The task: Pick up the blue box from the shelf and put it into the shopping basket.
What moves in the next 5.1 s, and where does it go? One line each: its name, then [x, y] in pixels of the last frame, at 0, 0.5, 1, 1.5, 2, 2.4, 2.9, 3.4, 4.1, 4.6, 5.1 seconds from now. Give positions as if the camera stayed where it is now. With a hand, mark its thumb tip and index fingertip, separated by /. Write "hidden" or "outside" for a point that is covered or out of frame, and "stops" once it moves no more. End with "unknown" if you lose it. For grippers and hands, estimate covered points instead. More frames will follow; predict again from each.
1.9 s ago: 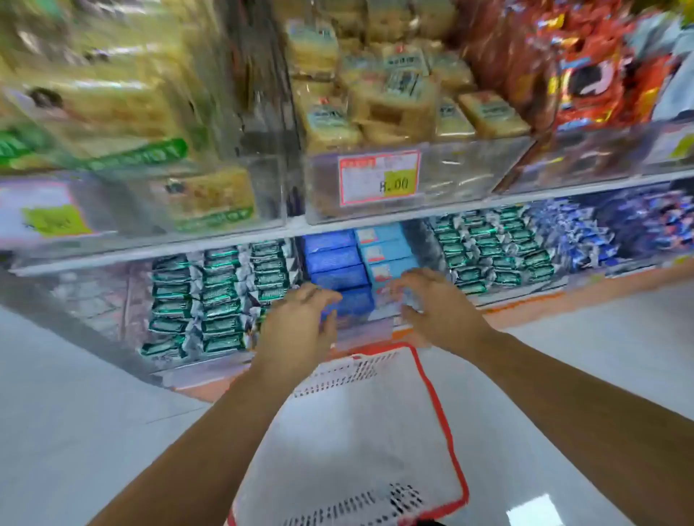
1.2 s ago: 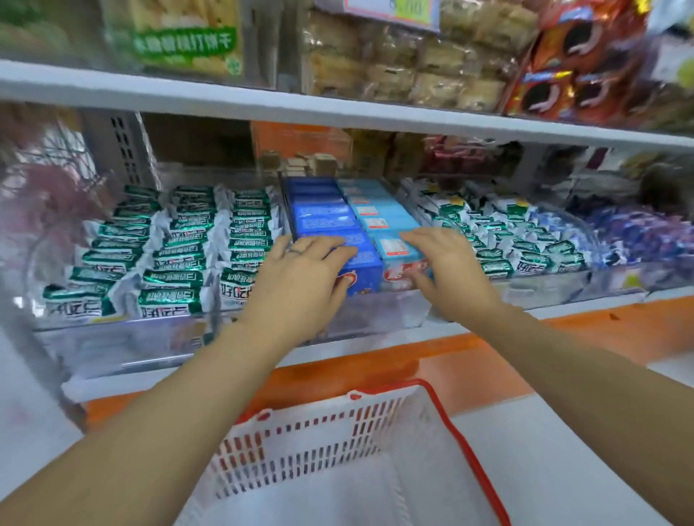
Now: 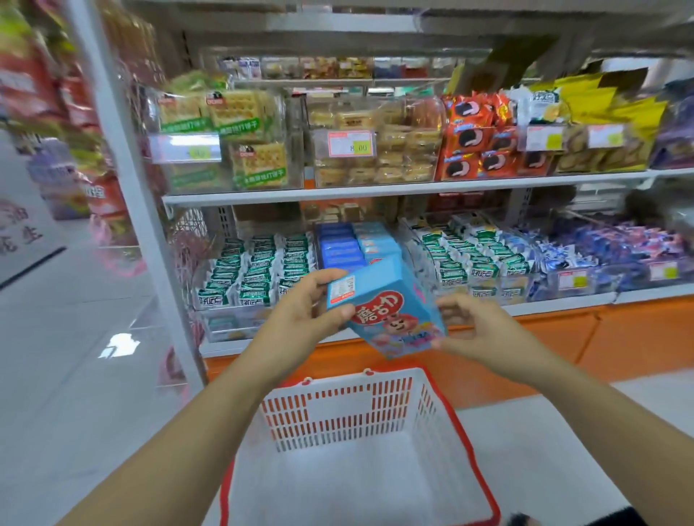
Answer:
light blue snack box: [387, 308] [398, 301] [392, 306] [380, 259] [370, 240] [372, 253] [376, 249] [395, 244] [390, 267] [389, 274] [388, 275]
left hand: [350, 307]/[349, 279] [356, 320]/[356, 305] [341, 295]/[346, 307] [349, 262]/[340, 255] [345, 244]/[346, 229] [346, 256]/[329, 239] [354, 248]/[351, 246] [372, 251]/[376, 234] [345, 275]/[354, 264] [370, 273]/[376, 257] [364, 273]/[374, 259]
right hand: [426, 347]/[421, 304] [458, 301]/[465, 261] [441, 276]/[433, 256] [405, 270]/[414, 247] [407, 222]/[408, 227] [406, 247]/[414, 246] [371, 296]/[370, 256] [412, 246]/[406, 221] [400, 259]/[391, 242] [394, 258]/[389, 250] [385, 259]/[382, 242]

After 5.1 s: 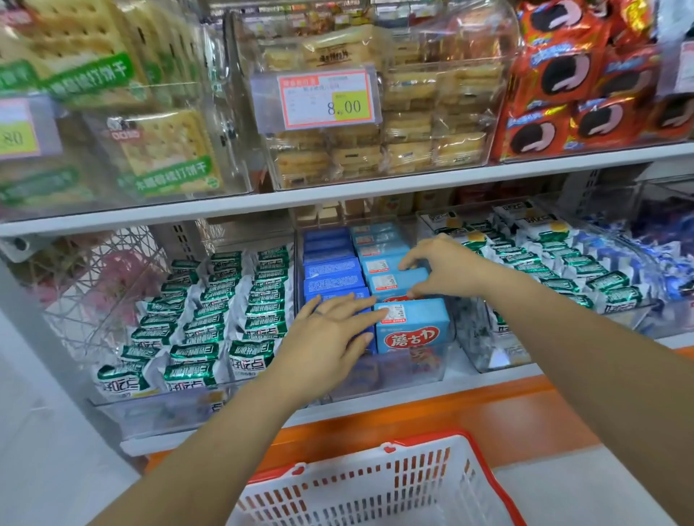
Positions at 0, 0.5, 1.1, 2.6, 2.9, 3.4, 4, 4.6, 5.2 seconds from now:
light blue snack box: [399, 284] [434, 271] hidden [354, 511] outside [353, 496] [336, 473] [358, 467] [419, 258]
left hand: [370, 328]/[387, 300] [375, 325]/[387, 293] [355, 407]/[355, 353] [299, 407]/[310, 408] [343, 444]/[321, 400] [340, 459]/[334, 395] [299, 431]/[303, 405] [316, 434]/[314, 393] [333, 315]/[338, 288]
right hand: [404, 292]/[398, 262] [432, 268]/[432, 232] [384, 408]/[372, 338] [431, 393]/[420, 380] [403, 433]/[396, 385] [430, 449]/[423, 397] [428, 475]/[406, 385] [436, 397]/[429, 353] [459, 268]/[455, 225]

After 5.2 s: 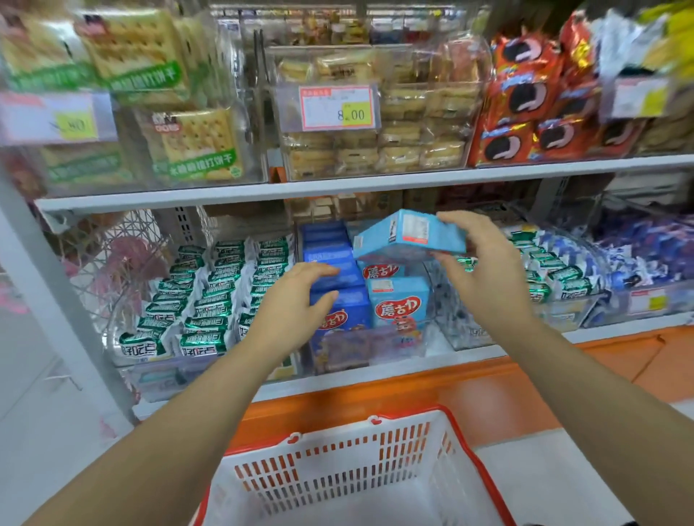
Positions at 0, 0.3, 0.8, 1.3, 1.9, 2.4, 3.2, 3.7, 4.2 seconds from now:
light blue snack box: [408, 237] [400, 235] [392, 279] [392, 267] stops
light blue snack box: [382, 270] [382, 270] [382, 270] [381, 254] [382, 248] [380, 219] [372, 279] [387, 288] [399, 321]
left hand: [333, 291]/[336, 269] [342, 289]/[343, 267] [357, 302]/[355, 274] [363, 252]/[363, 245] [374, 250]/[372, 230] [348, 249]/[339, 208] [312, 288]/[328, 286] [336, 288]/[326, 266] [381, 315]/[357, 237]
right hand: [439, 252]/[437, 215] [431, 236]/[423, 201] [393, 297]/[390, 262] [391, 294]/[390, 258] [393, 296]/[392, 258] [423, 250]/[435, 224] [444, 249]/[437, 217] [460, 269]/[461, 232] [424, 294]/[424, 264]

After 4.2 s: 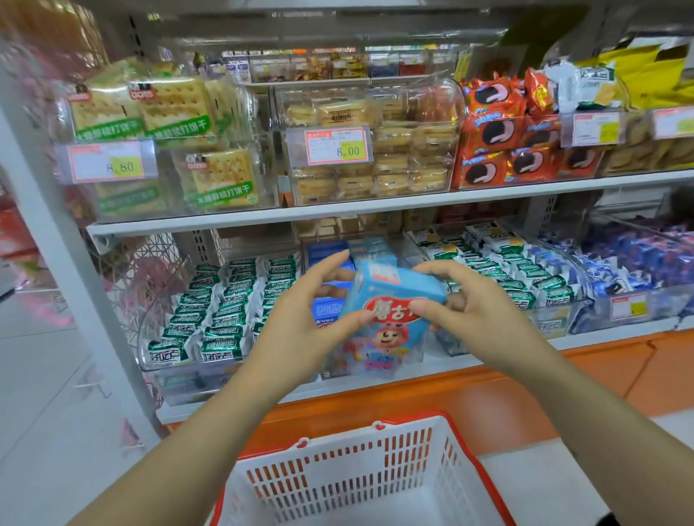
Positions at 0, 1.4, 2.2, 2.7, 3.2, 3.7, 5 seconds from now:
light blue snack box: [389, 318] [387, 307] [386, 247] [380, 274] [382, 268] stops
left hand: [373, 312]/[353, 250] [332, 304]/[329, 281] [338, 275]/[344, 267] [373, 289]/[373, 270] [372, 289]/[374, 274] [373, 288]/[374, 272] [321, 284]/[320, 245]
right hand: [411, 296]/[409, 271] [432, 308]/[423, 276] [411, 258]/[402, 228] [390, 278]/[380, 268] [381, 265]/[378, 242] [391, 245]/[390, 226] [417, 291]/[413, 251]

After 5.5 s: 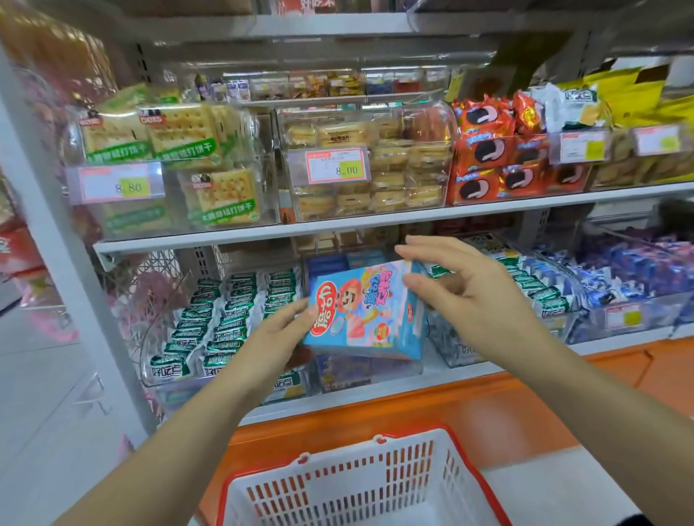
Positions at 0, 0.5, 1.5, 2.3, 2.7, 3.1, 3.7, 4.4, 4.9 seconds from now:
light blue snack box: [367, 309] [367, 294] [393, 320] [383, 304] [360, 267] [370, 252] [370, 261] [378, 282] [378, 282]
left hand: [318, 307]/[329, 306] [320, 308]/[321, 304] [337, 302]/[349, 307] [340, 321]/[327, 278] [334, 287]/[331, 250] [349, 263]/[350, 237] [359, 261]/[360, 247] [374, 294]/[372, 280] [373, 291]/[373, 276]
right hand: [405, 274]/[394, 247] [416, 311]/[403, 260] [434, 292]/[426, 311] [425, 323]/[446, 311] [427, 293]/[427, 275] [408, 280]/[405, 260] [384, 263]/[389, 229] [379, 264]/[377, 249] [379, 256]/[380, 240]

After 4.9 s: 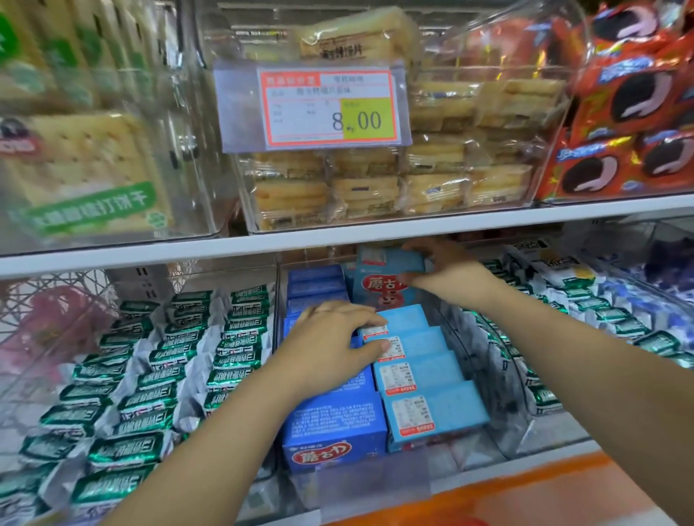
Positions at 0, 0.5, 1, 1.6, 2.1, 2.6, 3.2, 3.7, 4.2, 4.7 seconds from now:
light blue snack box: [388, 275] [441, 318] [413, 479] [399, 485] [403, 460] [397, 495] [426, 511] [392, 519] outside [444, 443]
left hand: [389, 338]/[388, 310] [379, 358]/[369, 317] [334, 491]/[358, 426] [291, 481]/[313, 472] [303, 497]/[306, 442] [260, 479]/[279, 425] outside/[293, 458] [305, 484]/[276, 408] outside/[343, 463] [379, 464]/[398, 381]
right hand: [396, 276]/[397, 250] [469, 335]/[479, 290] outside/[507, 357] [550, 448]/[536, 409] [532, 448]/[501, 393] [534, 479]/[537, 508] outside/[530, 457] outside outside/[467, 455] [520, 481]/[546, 420]

